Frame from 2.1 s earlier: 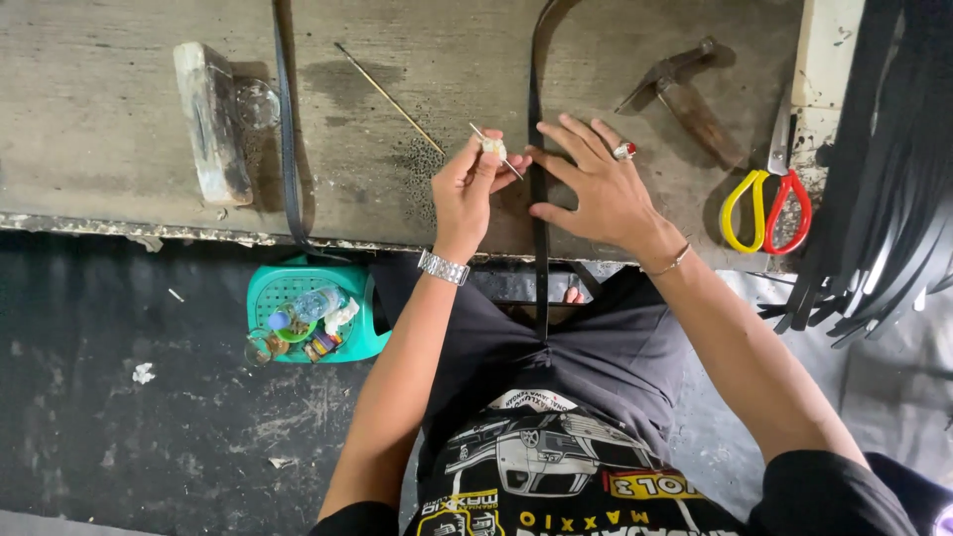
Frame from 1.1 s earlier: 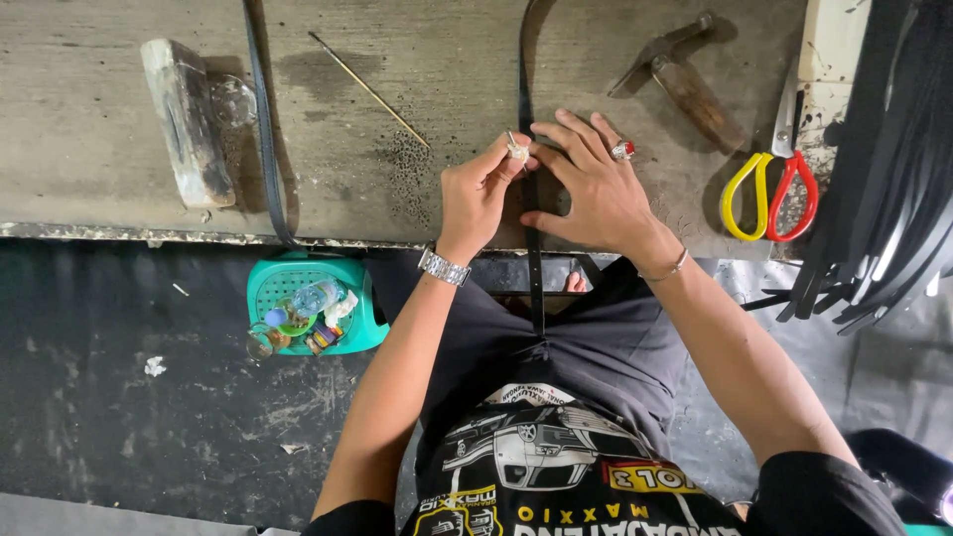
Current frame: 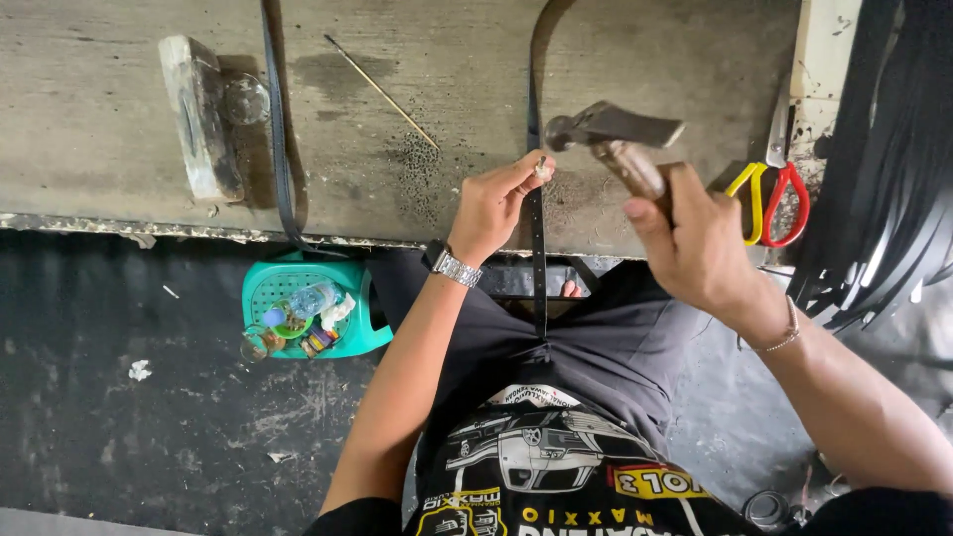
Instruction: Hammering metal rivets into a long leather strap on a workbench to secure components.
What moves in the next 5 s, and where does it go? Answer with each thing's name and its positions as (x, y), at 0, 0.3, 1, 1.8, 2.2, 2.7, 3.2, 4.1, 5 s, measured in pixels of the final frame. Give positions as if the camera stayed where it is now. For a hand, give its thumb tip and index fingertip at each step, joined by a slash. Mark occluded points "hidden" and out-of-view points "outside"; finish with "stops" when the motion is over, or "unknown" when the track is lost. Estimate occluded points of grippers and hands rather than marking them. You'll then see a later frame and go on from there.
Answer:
wooden-handled hammer: (630, 161) (657, 173) (691, 87) stops
metal punch with white wrapped grip: (542, 170) (540, 168) (542, 169) (516, 153) (448, 139) (422, 140) (503, 148) (523, 152) (527, 155)
left hand: (541, 178)/(547, 156) (538, 176)/(548, 154) (539, 179)/(546, 153) (514, 157)/(523, 136) (442, 142)/(446, 119) (412, 147)/(415, 122) (500, 153)/(509, 132) (525, 159)/(531, 140) (534, 164)/(537, 143)
right hand: (626, 201)/(652, 205) (649, 219)/(660, 208) (625, 136)/(641, 102) (528, 218)/(533, 148) (529, 218)/(533, 145) (529, 218)/(533, 134) stops

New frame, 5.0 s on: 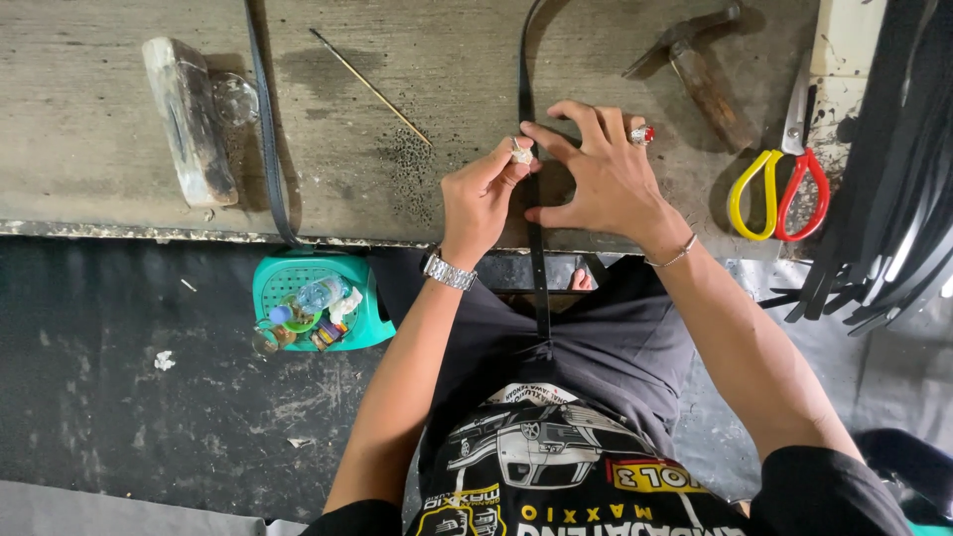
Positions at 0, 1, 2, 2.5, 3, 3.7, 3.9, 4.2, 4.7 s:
metal punch with white wrapped grip: (521, 153) (538, 168) (536, 169) (534, 169) (481, 139) (510, 144) (512, 144) (526, 153) (534, 155)
left hand: (528, 162)/(531, 140) (536, 172)/(547, 154) (540, 172)/(545, 153) (537, 177)/(540, 157) (479, 143)/(487, 122) (513, 150)/(519, 129) (517, 151)/(521, 129) (525, 161)/(531, 142) (528, 163)/(535, 138)
right hand: (530, 221)/(531, 128) (700, 105)/(734, 114) (676, 126)/(718, 114) (531, 194)/(522, 137) (523, 210)/(520, 138) (524, 214)/(526, 142) (523, 213)/(527, 140) (532, 205)/(532, 144) (701, 87)/(728, 95)

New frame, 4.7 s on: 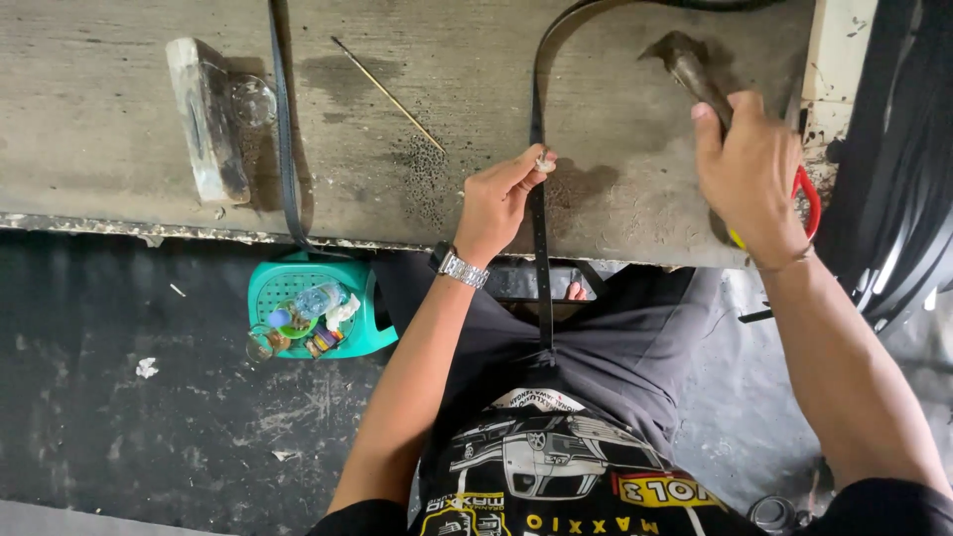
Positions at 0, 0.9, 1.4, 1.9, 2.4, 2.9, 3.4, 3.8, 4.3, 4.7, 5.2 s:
wooden-handled hammer: (704, 92) (681, 103) (686, 102) (686, 102) (686, 102) (686, 102) (630, 161) (606, 170) (658, 136) (610, 173) (640, 160)
left hand: (538, 172)/(547, 148) (544, 171)/(553, 149) (535, 166)/(545, 144) (526, 156)/(536, 138) (534, 161)/(543, 141) (538, 177)/(556, 156) (540, 176)/(549, 156) (547, 182)/(557, 173) (541, 171)/(546, 146) stops
right hand: (702, 106)/(727, 114) (672, 137)/(706, 110) (538, 205)/(550, 156) (540, 205)/(544, 154) (542, 204)/(548, 156) (669, 127)/(726, 98) (621, 208)/(656, 210) (612, 211)/(649, 202) (658, 180)/(680, 196) (612, 210)/(644, 212) (643, 205)/(667, 210)

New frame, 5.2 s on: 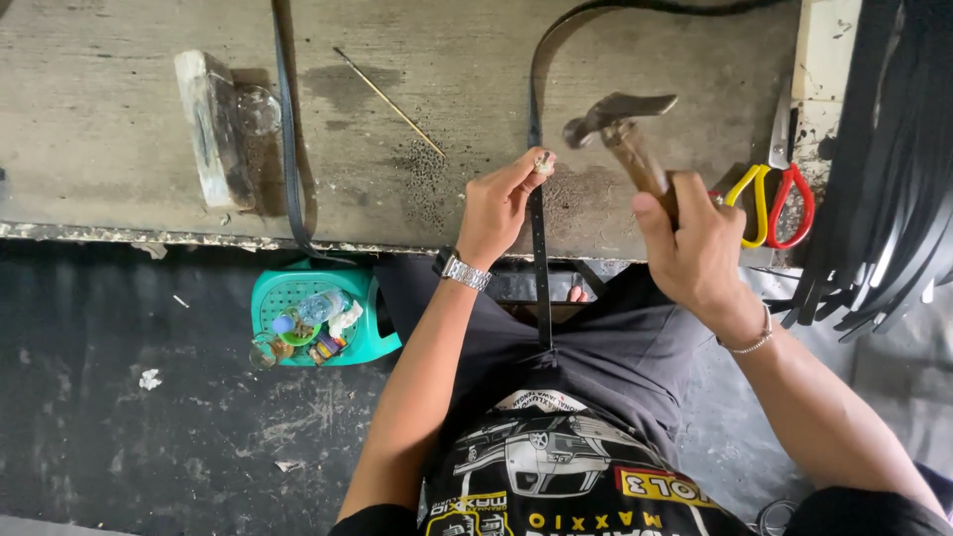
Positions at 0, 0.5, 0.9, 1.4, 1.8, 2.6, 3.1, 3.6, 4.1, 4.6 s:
wooden-handled hammer: (637, 158) (669, 118) stops
metal punch with white wrapped grip: (543, 164) (542, 159) (450, 140) (468, 166) (460, 168) stops
long black leather strap: (535, 113) (535, 113) (535, 113) (547, 109) (585, 113) (571, 123) (556, 131) (558, 131) (606, 144) (711, 43)
left hand: (542, 176)/(546, 150) (541, 174)/(542, 150) (463, 148)/(452, 139) (501, 188)/(504, 170) (578, 243)/(590, 227) (558, 261)/(566, 241) (538, 271)/(555, 232) (540, 262)/(554, 231) (567, 271)/(583, 258) (582, 272)/(587, 249)
right hand: (641, 201)/(664, 206) (535, 207)/(551, 148) (528, 214)/(554, 172) (572, 212)/(565, 199) (598, 202)/(596, 192) (603, 187)/(589, 174) (554, 279)/(543, 228) (557, 288)/(561, 284) (613, 228)/(571, 226) (707, 124)/(665, 128)

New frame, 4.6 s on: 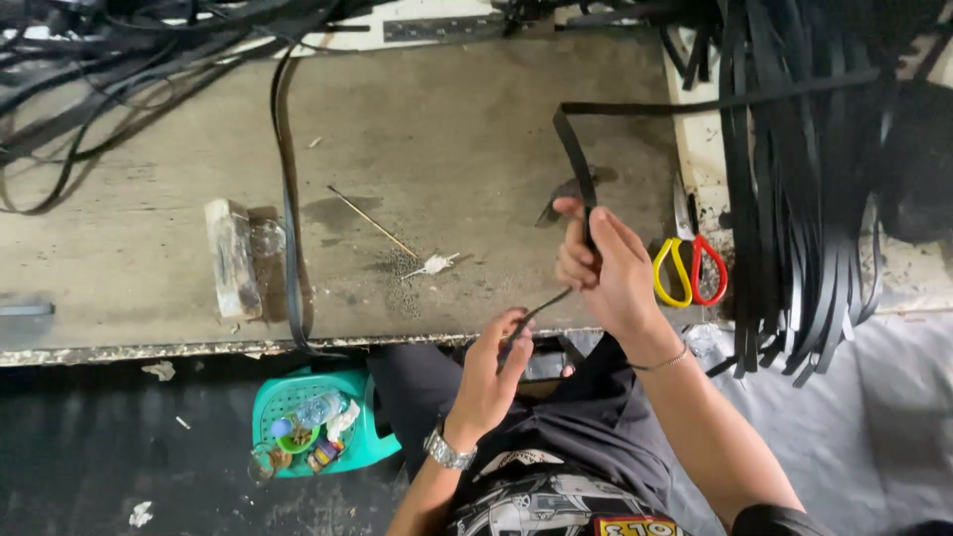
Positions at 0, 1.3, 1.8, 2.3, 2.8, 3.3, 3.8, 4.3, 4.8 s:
long black leather strap: (579, 164) (521, 181) (97, 183) outside hidden hidden hidden hidden hidden
long black leather strap: hidden hidden hidden hidden hidden (785, 178) (789, 232) (636, 187) (522, 182)
left hand: (525, 337)/(531, 318) (213, 128)/(224, 138) outside outside (486, 228)/(499, 209) (633, 279)/(648, 275) (656, 295)/(667, 298) (586, 326)/(580, 338) (512, 331)/(515, 354)
right hand: (588, 215)/(561, 221) (749, 155)/(723, 137) (417, 97)/(436, 67) outside (505, 230)/(505, 224) (759, 235)/(786, 225) (767, 282)/(763, 279) (597, 279)/(586, 263) (527, 156)/(552, 128)

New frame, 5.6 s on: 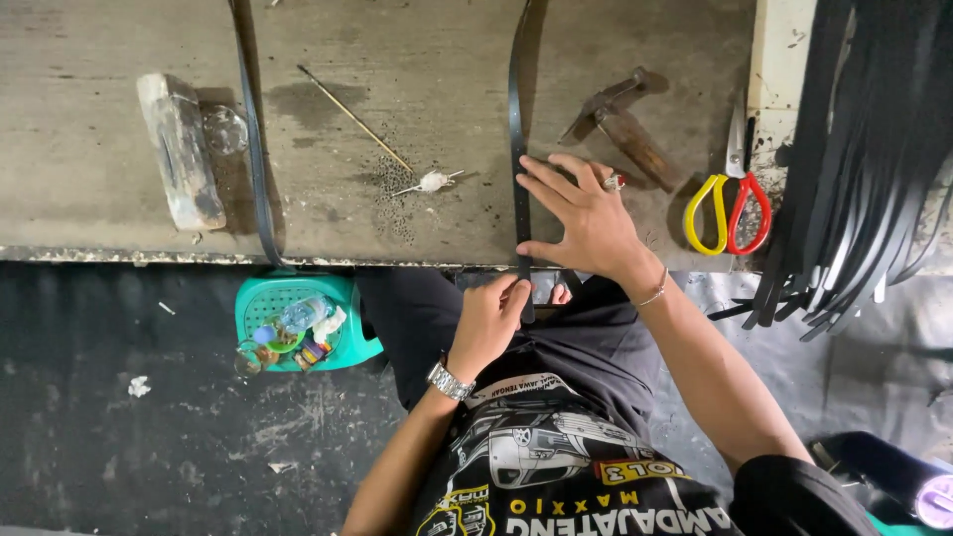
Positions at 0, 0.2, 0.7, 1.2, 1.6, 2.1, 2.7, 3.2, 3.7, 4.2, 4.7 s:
metal punch with white wrapped grip: (432, 182) (432, 182) (432, 182) (432, 182) (432, 182) (435, 181) (489, 174) (488, 173) (493, 173) (496, 174) (501, 181)
long black leather strap: (515, 127) (516, 134) (485, 145) (500, 141) (522, 142) (512, 144) (506, 139) stops
left hand: (525, 283)/(524, 302) (523, 280)/(522, 292) (485, 262)/(497, 275) (492, 277)/(499, 291) (514, 279)/(497, 307) (436, 188)/(427, 175) (500, 183)/(492, 159) (501, 182)/(490, 155) (496, 181)/(494, 157) (498, 181)/(495, 158) (507, 189)/(503, 168)
right hand: (512, 249)/(520, 180) (510, 242)/(518, 178) (497, 236)/(492, 178) (538, 219)/(525, 205) (505, 247)/(512, 193) (499, 248)/(519, 179) (501, 244)/(509, 168) stops

